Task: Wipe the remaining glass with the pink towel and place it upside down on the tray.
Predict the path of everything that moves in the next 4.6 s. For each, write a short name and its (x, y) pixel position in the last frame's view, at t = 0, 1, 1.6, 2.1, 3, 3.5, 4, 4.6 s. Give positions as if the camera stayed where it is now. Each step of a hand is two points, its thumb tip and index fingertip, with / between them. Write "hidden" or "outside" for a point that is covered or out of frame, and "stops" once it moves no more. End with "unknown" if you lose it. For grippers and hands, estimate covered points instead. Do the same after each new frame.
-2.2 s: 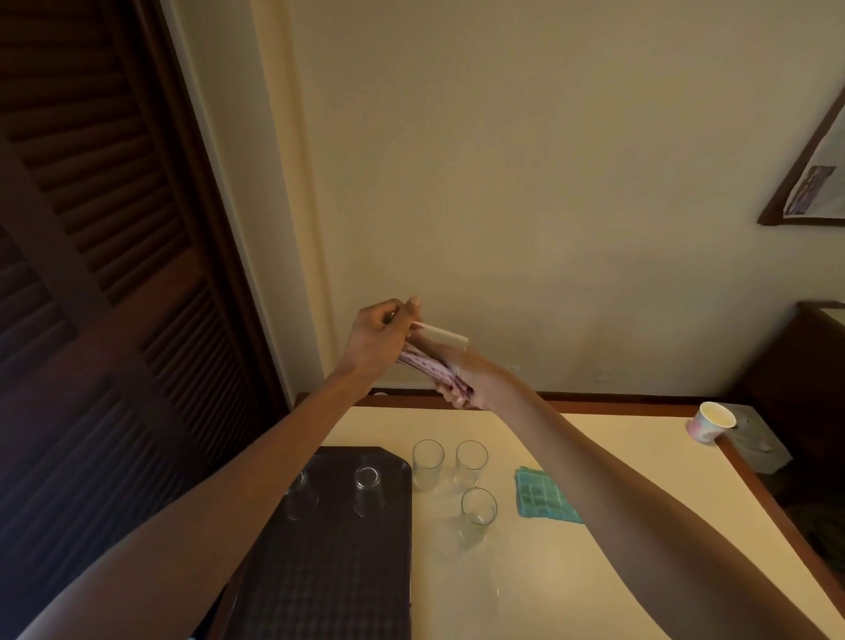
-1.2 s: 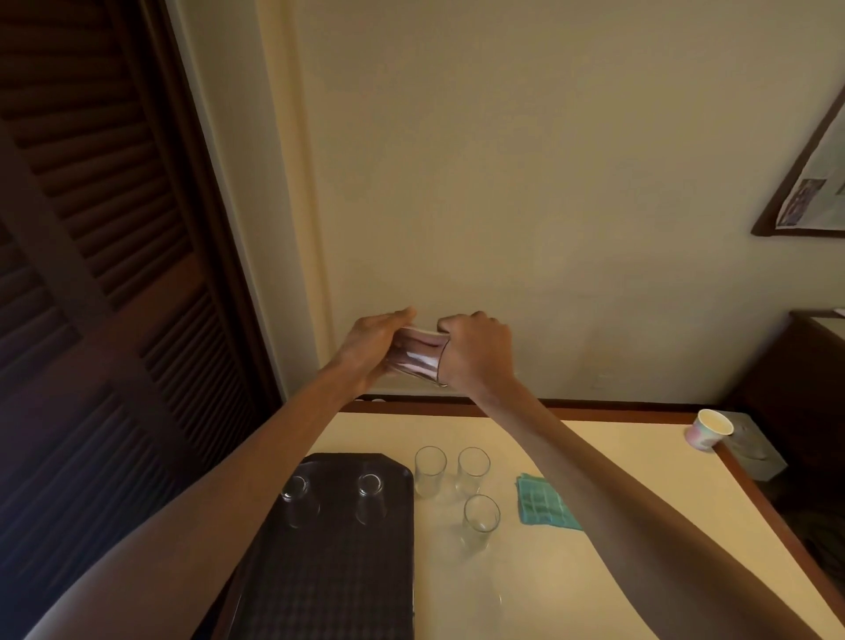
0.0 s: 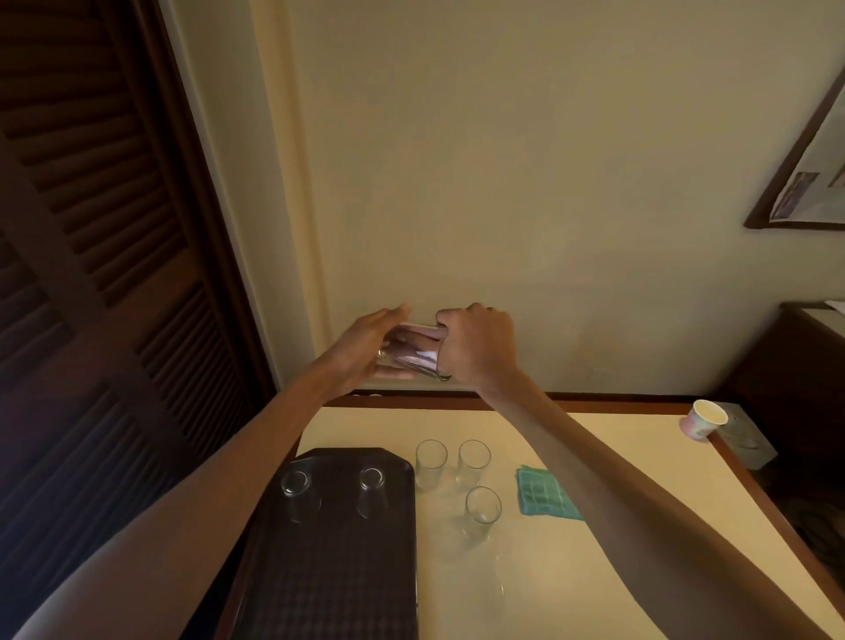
clear drinking glass: (411, 348) (414, 333) (400, 347) (380, 361) (389, 351) (379, 360) (389, 353) (302, 367)
pink towel: (419, 350) (420, 356) (403, 348) (383, 360) (392, 357) (381, 359) (402, 374) (380, 416)
left hand: (410, 307)/(417, 331) (392, 289)/(393, 312) (380, 308)/(390, 331) (369, 316)/(387, 346) (375, 311)/(382, 335) (369, 314)/(388, 338) (370, 330)/(378, 323) (285, 352)/(284, 342)
right hand: (436, 337)/(447, 340) (400, 331)/(406, 363) (412, 334)/(425, 342) (367, 346)/(422, 356) (401, 345)/(417, 355) (388, 343)/(416, 364) (391, 359)/(391, 384) (372, 388)/(367, 405)

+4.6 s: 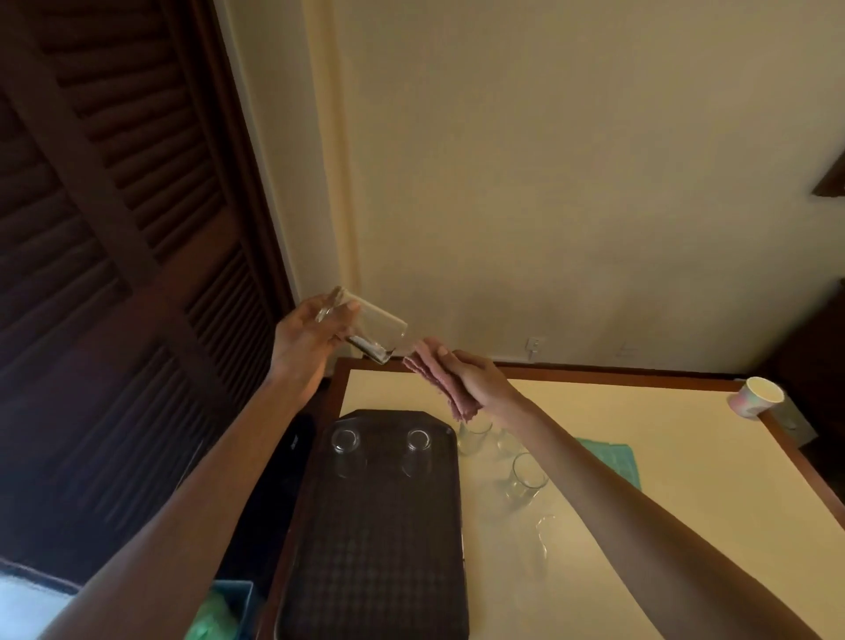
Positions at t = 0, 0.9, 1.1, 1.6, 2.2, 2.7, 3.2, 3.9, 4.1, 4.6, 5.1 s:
clear drinking glass: (364, 326) (326, 503) (332, 505) (338, 508) (346, 516) stops
pink towel: (441, 379) (407, 440) (410, 440) (420, 440) (577, 437) (624, 479) (588, 457) (596, 415) (605, 405) (617, 381) (641, 379)
clear drinking glass: (526, 478) (526, 478) (526, 478) (526, 478) (526, 478) (532, 475) (573, 420) (569, 397) (570, 389) (599, 387) (607, 376)
left hand: (355, 309)/(347, 300) (340, 521)/(327, 482) (346, 526)/(333, 484) (353, 526)/(348, 480) (518, 489)/(503, 453) (549, 497)/(520, 463) (601, 424)/(559, 404) (584, 374)/(560, 376) (587, 347)/(580, 369) (597, 343)/(601, 368) (605, 331)/(602, 358)
right hand: (435, 350)/(427, 367) (414, 432)/(407, 425) (417, 427)/(406, 423) (406, 416)/(405, 435) (588, 408)/(564, 422) (634, 453)/(614, 469) (600, 425)/(583, 437) (611, 375)/(570, 397) (607, 374)/(577, 386) (622, 378)/(608, 365) (639, 377)/(620, 375)

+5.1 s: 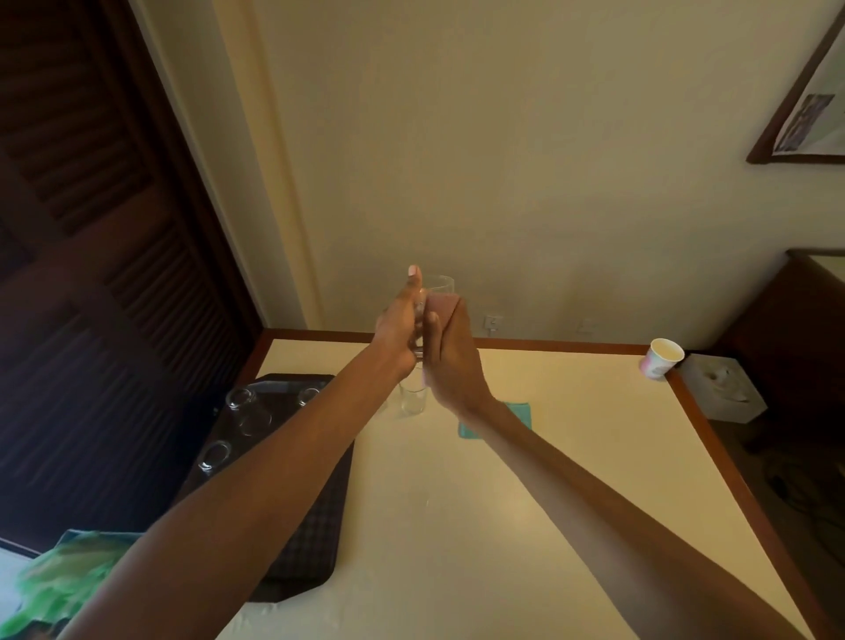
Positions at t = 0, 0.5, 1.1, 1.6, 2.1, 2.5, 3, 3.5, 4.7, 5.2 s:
pink towel: (441, 313) (434, 352) (445, 320) (448, 254) (429, 328) (449, 285) (449, 244) (405, 261) (356, 301) (356, 290)
clear drinking glass: (433, 317) (433, 306) (435, 290) (429, 287) (426, 275) (439, 289) (424, 284) (397, 265) (361, 262) (360, 257)
left hand: (418, 271)/(436, 302) (412, 260)/(422, 292) (439, 238)/(427, 266) (408, 248)/(447, 271) (408, 224)/(413, 259) (413, 243)/(453, 267) (401, 249)/(438, 274) (375, 216)/(398, 252) (352, 218)/(370, 249) (337, 205)/(367, 241)
right hand: (434, 309)/(427, 311) (449, 292)/(413, 320) (460, 257)/(421, 282) (447, 246)/(443, 251) (443, 264)/(410, 292) (472, 224)/(426, 271) (439, 238)/(434, 248) (395, 249)/(394, 254) (373, 243)/(352, 272) (376, 225)/(341, 272)

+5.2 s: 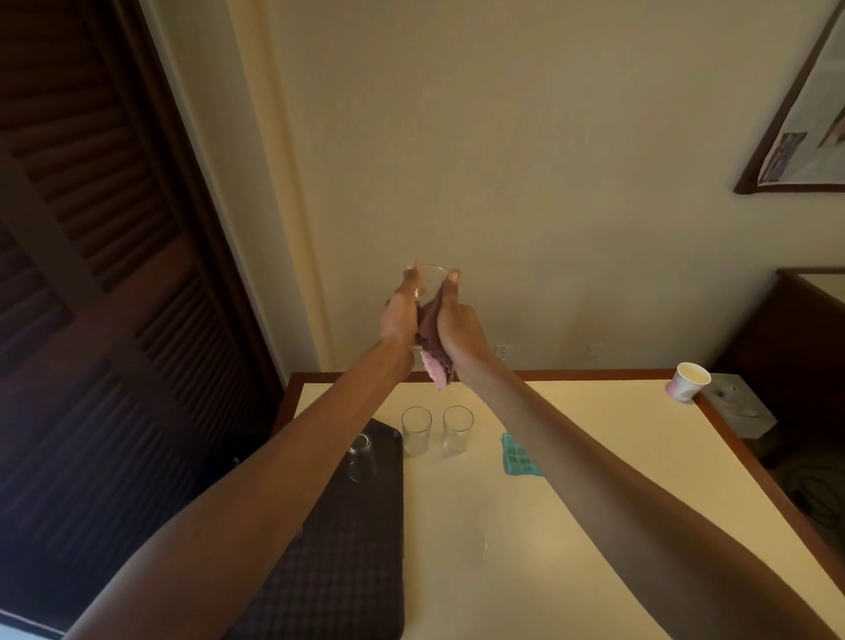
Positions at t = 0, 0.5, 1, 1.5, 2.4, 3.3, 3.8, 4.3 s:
pink towel: (433, 339) (440, 315) (435, 279) (429, 297) (452, 260) (459, 249) (448, 271) (445, 318)
clear drinking glass: (430, 306) (434, 307) (420, 307) (424, 293) (431, 301) (441, 297) (431, 300) (446, 283)
left hand: (415, 260)/(434, 290) (421, 259)/(448, 292) (403, 260)/(432, 284) (403, 252)/(415, 278) (404, 267)/(445, 290) (416, 254)/(456, 276) (408, 255)/(433, 281) (442, 233)/(445, 265)
right hand: (453, 277)/(415, 322) (457, 251)/(420, 295) (426, 274)/(435, 269) (428, 285)/(424, 295) (441, 253)/(442, 265) (456, 242)/(451, 257) (439, 268)/(439, 267) (462, 260)/(439, 290)

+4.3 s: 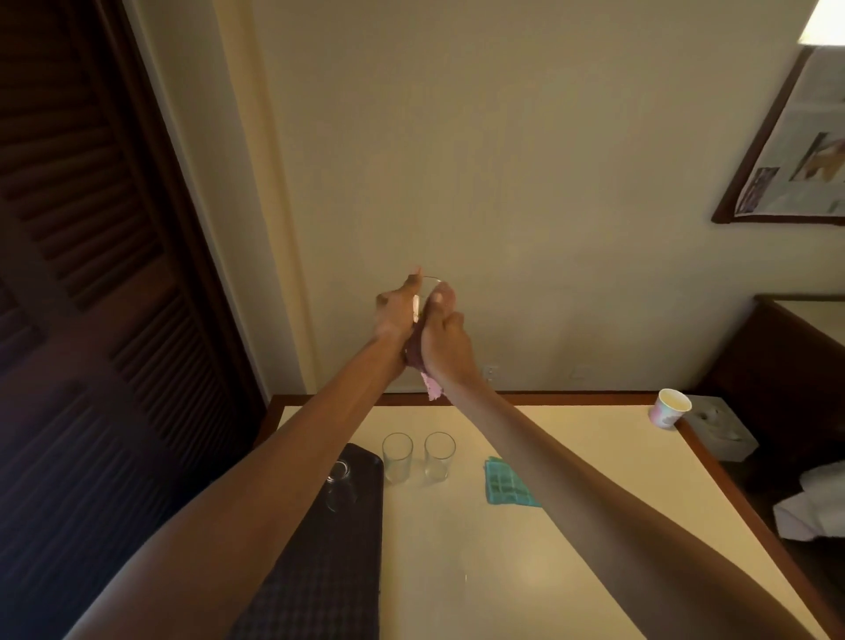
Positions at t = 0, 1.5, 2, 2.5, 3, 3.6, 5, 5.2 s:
pink towel: (422, 350) (447, 390) (469, 386) (495, 397) (511, 407) (543, 392) (547, 410) (553, 430)
clear drinking glass: (425, 314) (445, 331) (453, 357) (472, 373) (489, 391) (521, 369) (540, 373) (544, 391)
left hand: (421, 265)/(425, 295) (454, 292)/(415, 288) (435, 316)/(434, 352) (452, 337)/(450, 364) (472, 356)/(457, 366) (503, 330)/(484, 350) (531, 338)/(507, 363) (554, 379)/(520, 372)
right hand: (440, 293)/(418, 321) (486, 335)/(433, 352) (496, 329)/(460, 355) (503, 340)/(467, 384) (502, 364)/(488, 399) (522, 351)/(512, 384) (546, 364)/(522, 390) (536, 389)/(519, 414)

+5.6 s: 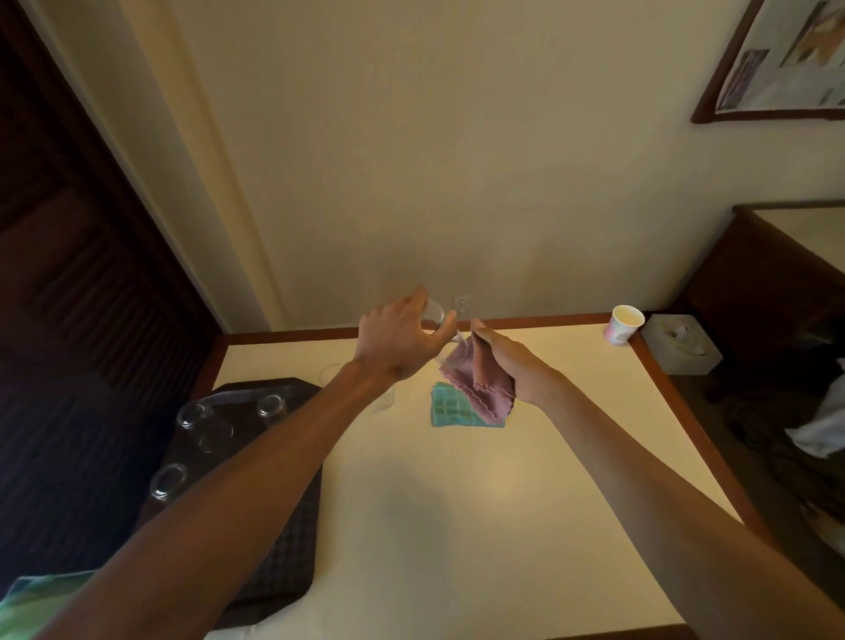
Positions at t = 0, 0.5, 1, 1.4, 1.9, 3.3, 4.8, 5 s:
pink towel: (479, 379) (520, 447) (516, 467) (503, 443) (434, 378) (400, 341) (464, 400) (484, 418)
clear drinking glass: (440, 326) (449, 437) (456, 456) (452, 462) stops
left hand: (453, 310)/(426, 314) (467, 421)/(437, 397) (475, 471)/(456, 435) (457, 413)/(443, 416) (416, 351)/(409, 363) (378, 343)/(366, 337) (436, 374)/(430, 383) (441, 424)/(429, 412)
right hand: (470, 321)/(459, 357) (525, 392)/(511, 434) (518, 422)/(517, 451) (502, 404)/(498, 423) (436, 333)/(431, 359) (417, 338)/(431, 344) (456, 394)/(455, 411) (479, 410)/(480, 429)

